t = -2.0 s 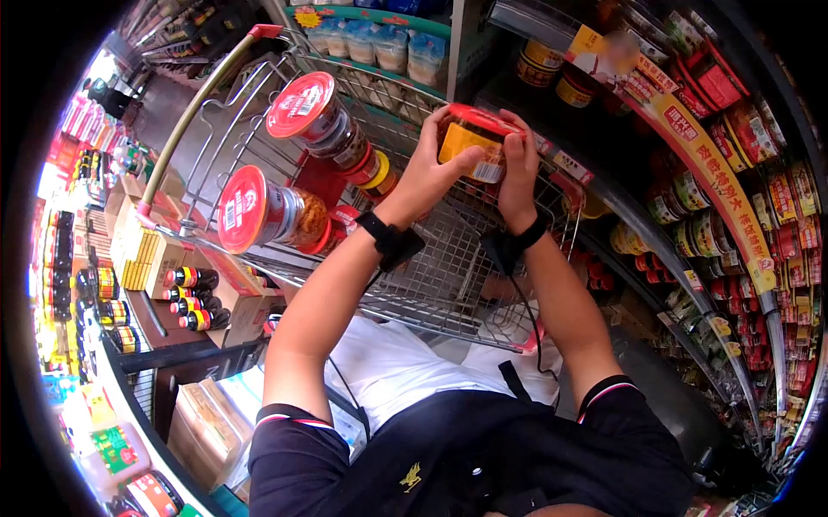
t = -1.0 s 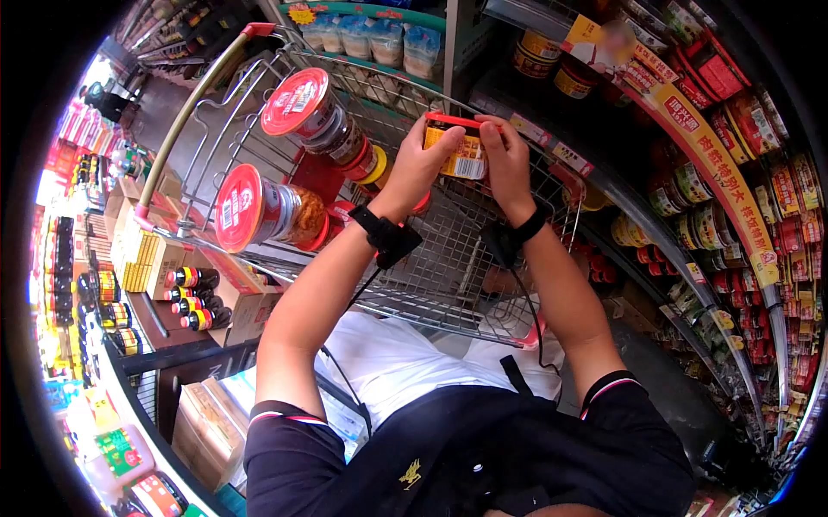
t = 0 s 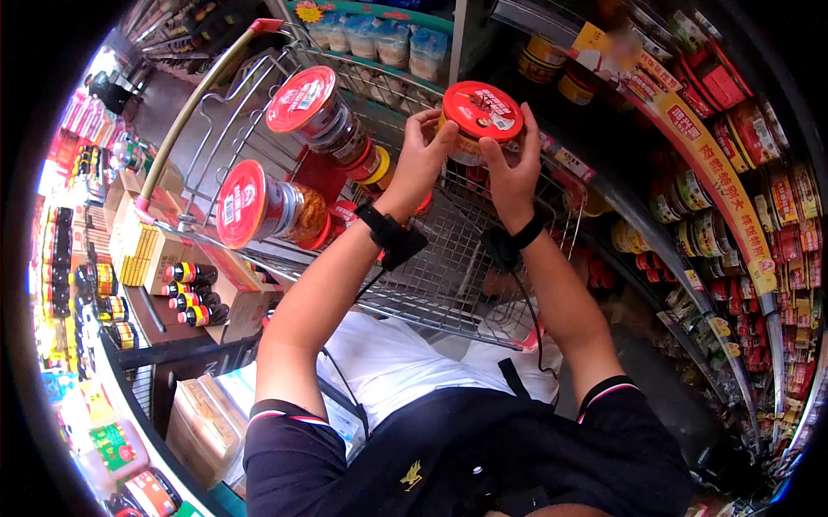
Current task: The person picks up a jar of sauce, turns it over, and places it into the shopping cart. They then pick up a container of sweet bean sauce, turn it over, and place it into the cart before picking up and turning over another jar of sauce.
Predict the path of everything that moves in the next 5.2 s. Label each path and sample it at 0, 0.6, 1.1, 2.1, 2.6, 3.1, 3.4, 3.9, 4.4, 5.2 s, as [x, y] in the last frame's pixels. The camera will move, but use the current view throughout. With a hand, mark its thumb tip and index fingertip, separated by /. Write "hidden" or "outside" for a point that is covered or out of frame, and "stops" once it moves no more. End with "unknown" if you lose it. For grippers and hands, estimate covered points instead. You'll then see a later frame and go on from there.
beef sauce jar with printed red lid: [479, 124] [455, 127] [449, 135] [473, 118] [464, 125] [469, 129] [481, 136] [470, 139] [554, 101] [576, 81]
left hand: [451, 120]/[439, 110] [405, 99]/[433, 99] [405, 103]/[433, 103] [470, 135]/[440, 101] [442, 110]/[444, 106] [454, 119]/[452, 111] [456, 121]/[461, 125] [457, 135]/[451, 140] [540, 87]/[540, 97] [592, 85]/[592, 70]
right hand: [484, 137]/[519, 105] [446, 161]/[499, 103] [437, 174]/[485, 113] [520, 118]/[485, 110] [497, 127]/[485, 107] [497, 125]/[488, 109] [484, 131]/[509, 108] [465, 145]/[503, 110] [595, 92]/[574, 90] [591, 90]/[596, 83]

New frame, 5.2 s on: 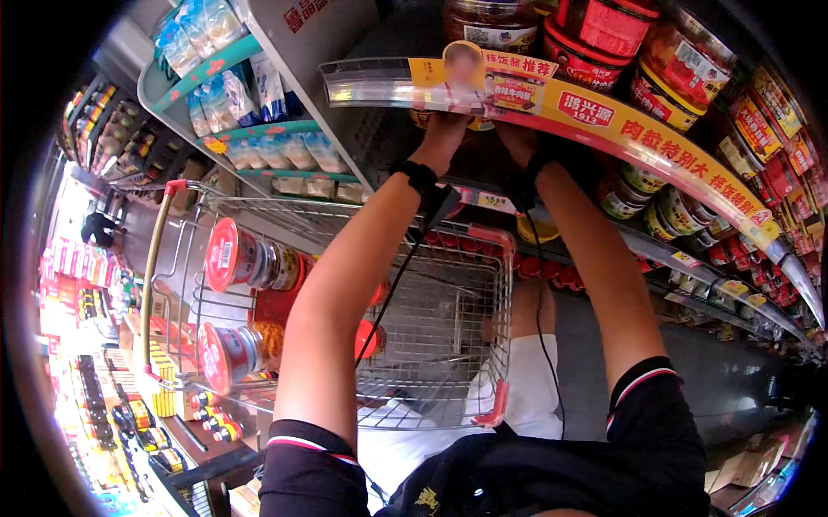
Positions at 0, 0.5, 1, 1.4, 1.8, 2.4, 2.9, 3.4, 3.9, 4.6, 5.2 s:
beef sauce jar with printed red lid: [460, 117] [476, 97] stops
left hand: [473, 114]/[468, 95] outside unknown
right hand: [489, 110]/[493, 98] [451, 325]/[422, 308] unknown

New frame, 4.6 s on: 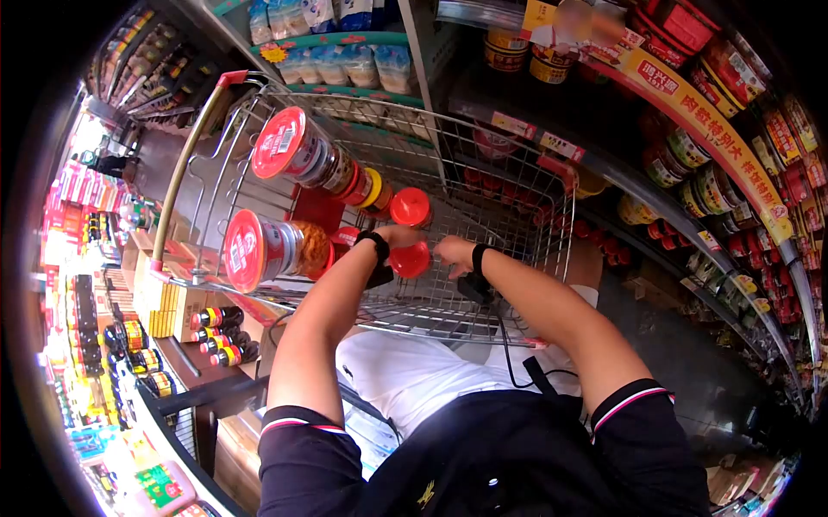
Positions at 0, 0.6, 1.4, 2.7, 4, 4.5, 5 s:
sweet bean sauce tub with plain red lid: [410, 258] [421, 248] [428, 220] [601, 109] [600, 100] [589, 85] [589, 85]
left hand: [416, 252]/[413, 244] [421, 232]/[415, 237] [428, 217]/[416, 208] [605, 77]/[594, 78] [594, 93]/[599, 92] [401, 170]/[412, 176] [410, 211]/[402, 213]
right hand: [429, 250]/[432, 249] [427, 250]/[429, 256] [430, 223]/[450, 215] [613, 93]/[615, 86] [602, 98]/[598, 88] [436, 139]/[421, 137] [430, 201]/[429, 203]

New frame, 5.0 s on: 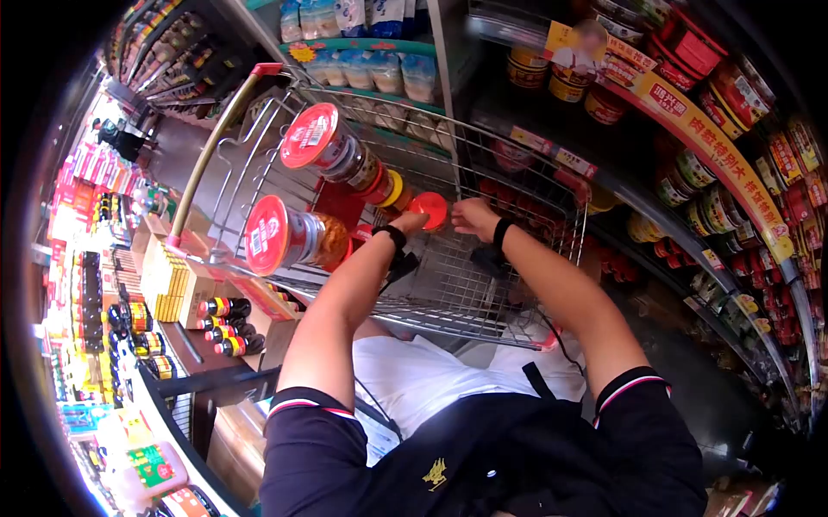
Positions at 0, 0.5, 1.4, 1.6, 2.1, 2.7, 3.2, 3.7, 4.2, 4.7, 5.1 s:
dark sauce jar with yellow label and plain red lid: [428, 211] [444, 219] [445, 197] [445, 179] [452, 144] [487, 144] [486, 137] [460, 147] [458, 143] [464, 152] [468, 156]
left hand: [428, 215]/[419, 218] [439, 224]/[441, 232] [436, 184]/[418, 187] [434, 168]/[413, 176] [428, 136]/[423, 139] [460, 152]/[449, 117] [485, 166]/[455, 122] [460, 149]/[447, 135] [429, 135]/[449, 133] stops
right hand: [450, 206]/[448, 208] [456, 227]/[453, 218] [458, 202]/[461, 201] [456, 192]/[472, 168] [457, 170]/[484, 128] [528, 128]/[480, 121] [531, 127]/[491, 123] [492, 136]/[486, 125] [493, 131]/[489, 121] [484, 136]/[483, 127] [492, 134]/[490, 129]

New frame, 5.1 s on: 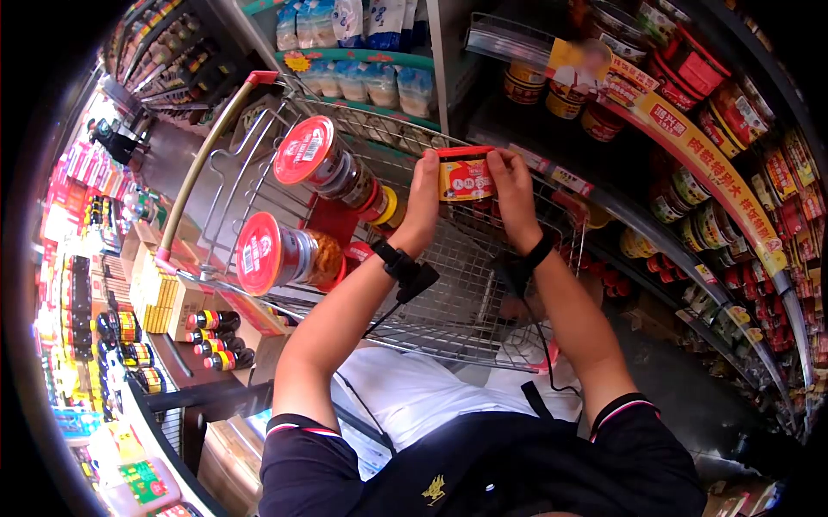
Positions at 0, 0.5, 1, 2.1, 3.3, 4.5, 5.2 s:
dark sauce jar with yellow label and plain red lid: [464, 174] [460, 177] [467, 180] [457, 178] [453, 165] [484, 161] [490, 162]
left hand: [424, 152]/[449, 159] [438, 154]/[450, 165] [460, 163]/[456, 170] [456, 158]/[446, 164] [469, 173]/[427, 144] [475, 186]/[449, 143] [478, 189]/[454, 145]
right hand: [492, 155]/[490, 149] [488, 160]/[483, 149] [495, 158]/[487, 157] [489, 166]/[485, 148] [498, 153]/[467, 157] [528, 143]/[484, 157] [535, 145]/[491, 155]

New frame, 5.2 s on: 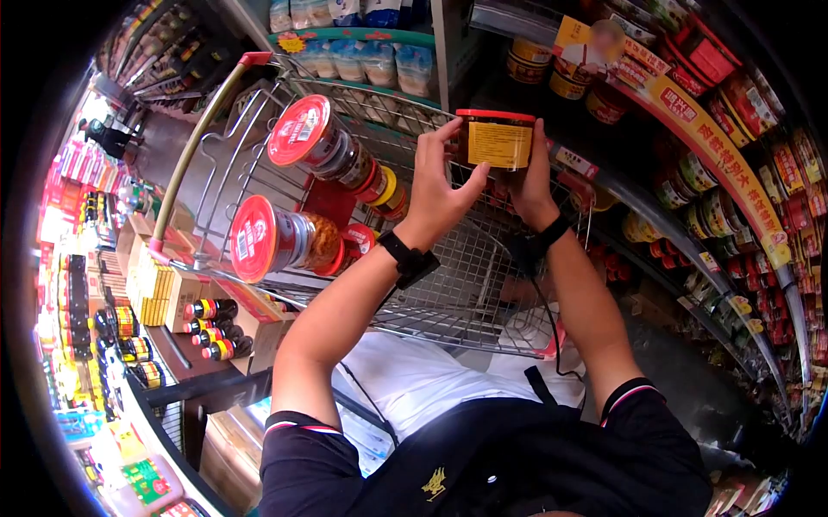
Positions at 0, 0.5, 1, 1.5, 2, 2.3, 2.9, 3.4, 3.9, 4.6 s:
dark sauce jar with yellow label and plain red lid: [497, 140] [499, 142] [499, 141] [498, 142] [491, 139] [468, 143] [457, 152] stops
right hand: [544, 123]/[497, 133] [543, 123]/[498, 131] [542, 125]/[498, 132] [542, 126]/[498, 133] [538, 123]/[495, 125] [486, 139]/[488, 129] [486, 139]/[478, 138] [485, 141]/[479, 135] stops

